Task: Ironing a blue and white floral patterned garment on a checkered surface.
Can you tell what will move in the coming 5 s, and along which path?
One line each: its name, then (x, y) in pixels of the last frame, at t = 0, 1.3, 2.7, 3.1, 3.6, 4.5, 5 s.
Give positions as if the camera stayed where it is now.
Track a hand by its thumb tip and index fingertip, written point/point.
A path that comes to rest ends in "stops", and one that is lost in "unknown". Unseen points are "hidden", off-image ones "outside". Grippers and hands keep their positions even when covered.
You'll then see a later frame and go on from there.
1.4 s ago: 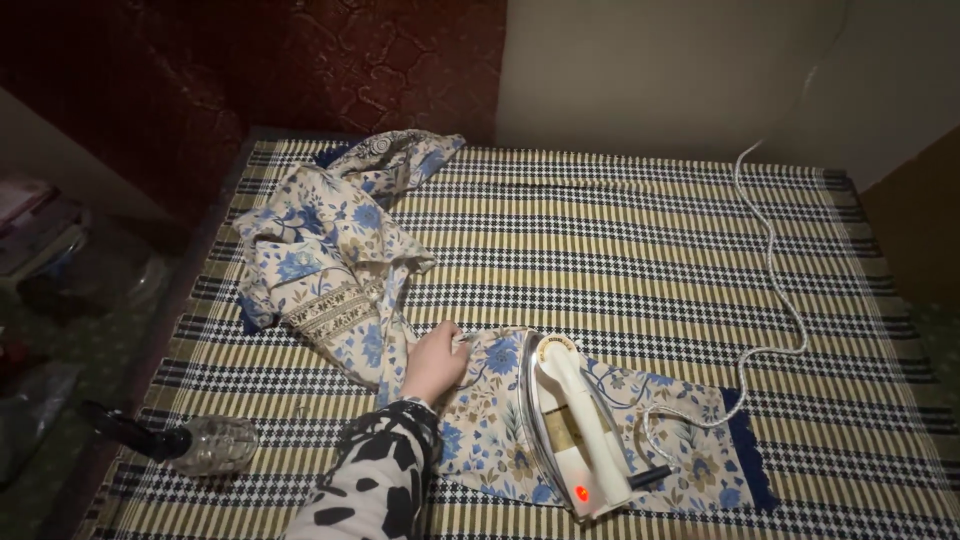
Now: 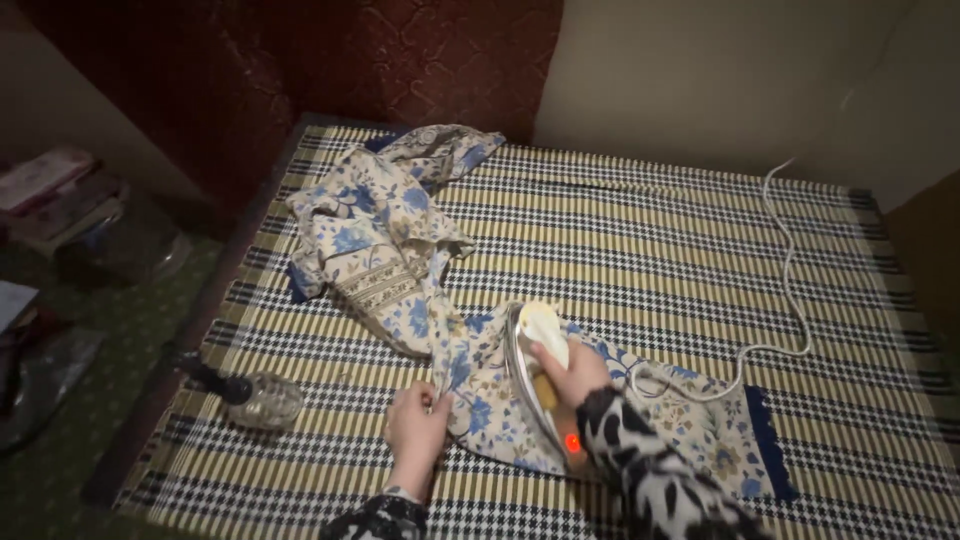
white electric iron: (552, 393) (538, 402) (537, 476) (521, 467) (530, 421) (545, 395) (543, 387)
blue and white floral garment: (453, 337) (448, 337) (448, 347) (448, 343) (449, 332) (434, 323) (434, 323)
left hand: (452, 402)/(438, 404) (448, 405)/(445, 400) (446, 399)/(438, 396) (436, 401)/(430, 401) (432, 396)/(433, 399) (456, 380)/(453, 340) (458, 379)/(454, 341)
right hand: (536, 351)/(546, 360) (522, 373)/(536, 382) (512, 460)/(529, 448) (496, 457)/(512, 443) (507, 402)/(522, 394) (533, 356)/(539, 369) (525, 348)/(531, 361)

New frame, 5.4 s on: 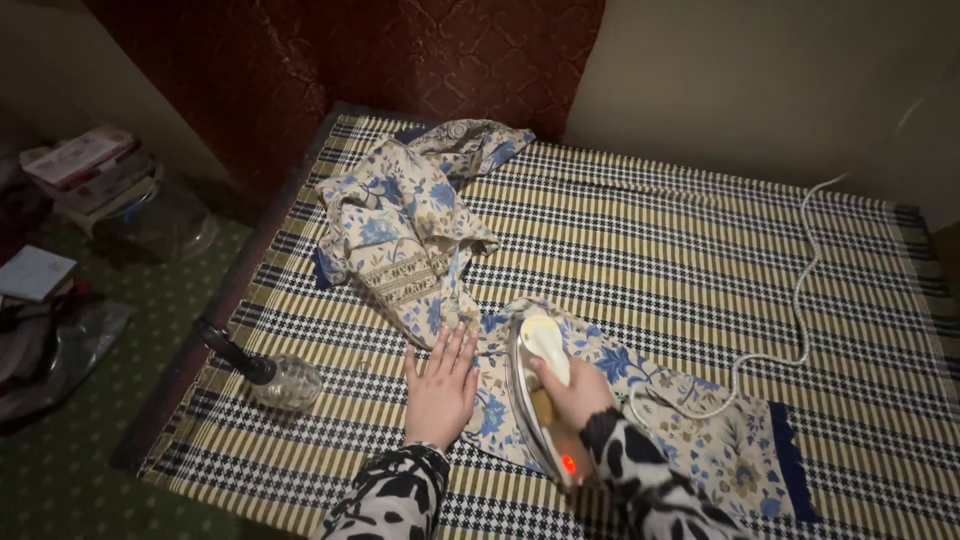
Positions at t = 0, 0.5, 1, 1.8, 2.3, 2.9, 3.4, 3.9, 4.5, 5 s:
white electric iron: (552, 399) (555, 434) (613, 476) (670, 467) (713, 474) (764, 477) (779, 488) outside outside outside
blue and white floral garment: (454, 315) (454, 315) (454, 315) (454, 315) (454, 315) (454, 315) (454, 315) (454, 315) (460, 330) (480, 340)
left hand: (476, 368)/(474, 331) (475, 370)/(475, 332) (472, 373)/(473, 337) (469, 372)/(471, 332) (466, 372)/(465, 335) (513, 402)/(497, 363) (514, 395)/(499, 360) (508, 394)/(495, 360) (482, 400)/(439, 383) (457, 401)/(454, 405)
right hand: (538, 365)/(547, 379) (532, 405)/(550, 415) (584, 463)/(595, 443) (654, 429)/(672, 434) (692, 429)/(706, 427) (744, 432)/(757, 443) (762, 441)/(759, 459) outside (920, 497)/(944, 498) outside/(787, 513)

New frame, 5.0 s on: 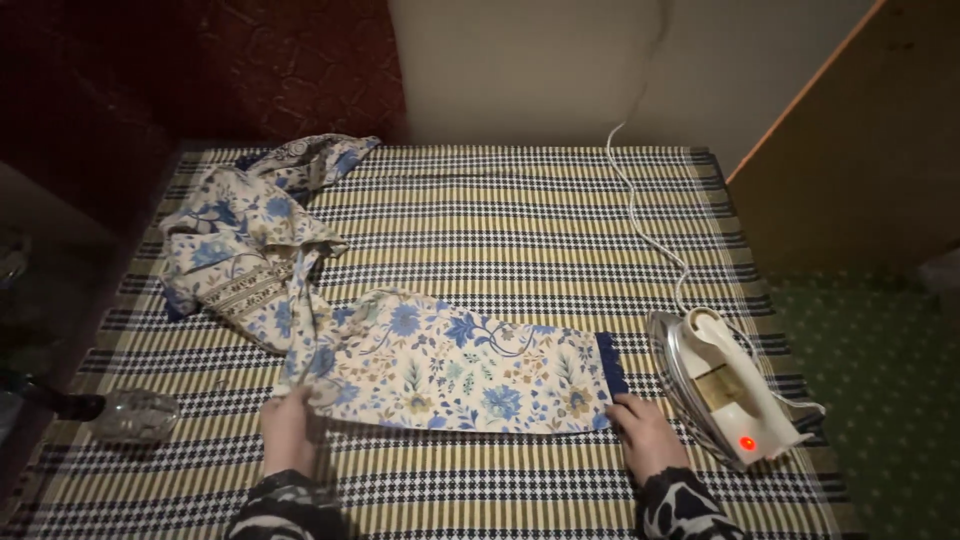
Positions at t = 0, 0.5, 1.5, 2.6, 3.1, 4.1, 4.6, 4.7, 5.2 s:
white electric iron: (723, 387) (723, 387) (723, 387) (658, 385) (550, 398) (457, 315) (448, 387) (444, 372) (437, 354)
blue and white floral garment: (327, 330) (288, 349) (349, 317) (342, 318) stops
left hand: (307, 390)/(307, 395) (179, 351)/(166, 336) (345, 372)/(350, 381) (416, 339)/(415, 330) (413, 321)/(419, 297) (369, 388)/(368, 361) (368, 387)/(366, 361) stops
right hand: (624, 427)/(608, 408) (675, 406)/(677, 395) (625, 442)/(635, 416) (634, 371)/(648, 365) (531, 395)/(550, 379) (435, 307)/(455, 272) (441, 404)/(447, 357) (434, 376)/(453, 338) (416, 344)/(445, 313)

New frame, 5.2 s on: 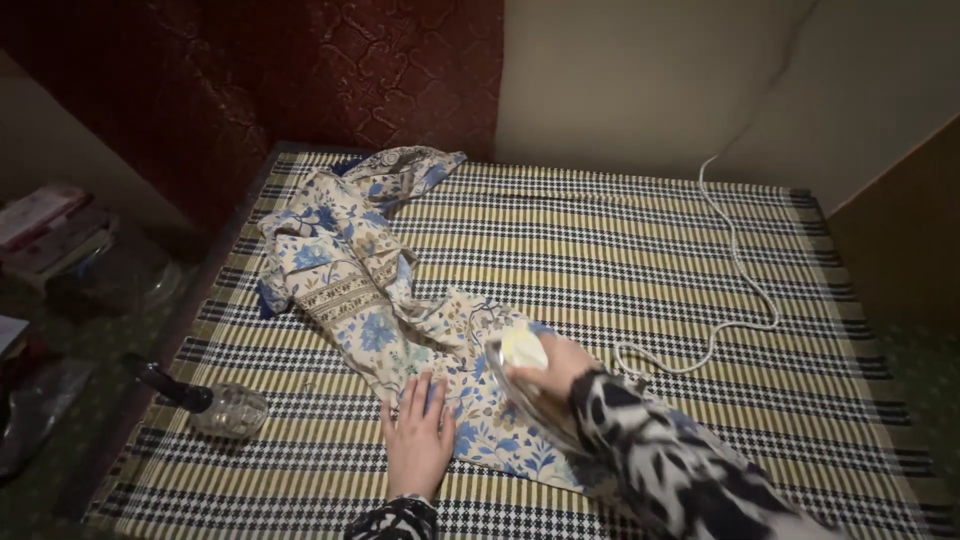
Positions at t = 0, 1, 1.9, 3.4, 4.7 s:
white electric iron: (543, 390) (548, 465) (581, 379) (696, 441) (717, 463)
left hand: (449, 411)/(443, 378) (437, 415)/(429, 378) (439, 414)/(426, 383) (461, 442)/(441, 405) (464, 440)/(440, 408)
right hand: (508, 371)/(532, 341) (505, 470)/(522, 423) (542, 364)/(564, 341) (723, 501)/(665, 445) (748, 526)/(685, 464)

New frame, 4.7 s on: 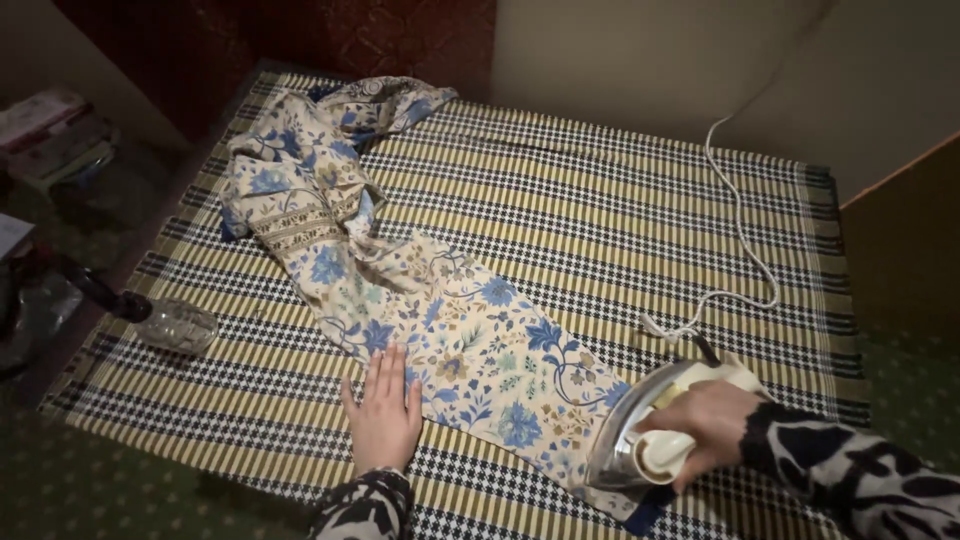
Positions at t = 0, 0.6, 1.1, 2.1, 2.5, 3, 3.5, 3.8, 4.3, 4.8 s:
white electric iron: (665, 432) (606, 420) (551, 327) (500, 310) (498, 370) (479, 337) (460, 376) (475, 390) (514, 288) (548, 428)
left hand: (415, 383)/(397, 350) (414, 382)/(400, 347) (415, 382)/(399, 347) (383, 374)/(380, 342) (380, 371)/(377, 340) (381, 374)/(370, 338) (372, 371)/(368, 337) stops
right hand: (680, 494)/(631, 430) (568, 423)/(581, 364) (513, 315)/(543, 303) (465, 293)/(498, 275) (456, 362)/(489, 330) (439, 328)/(477, 298) (420, 376)/(454, 331) (432, 397)/(463, 356) (478, 275)/(512, 265) (513, 446)/(524, 393)

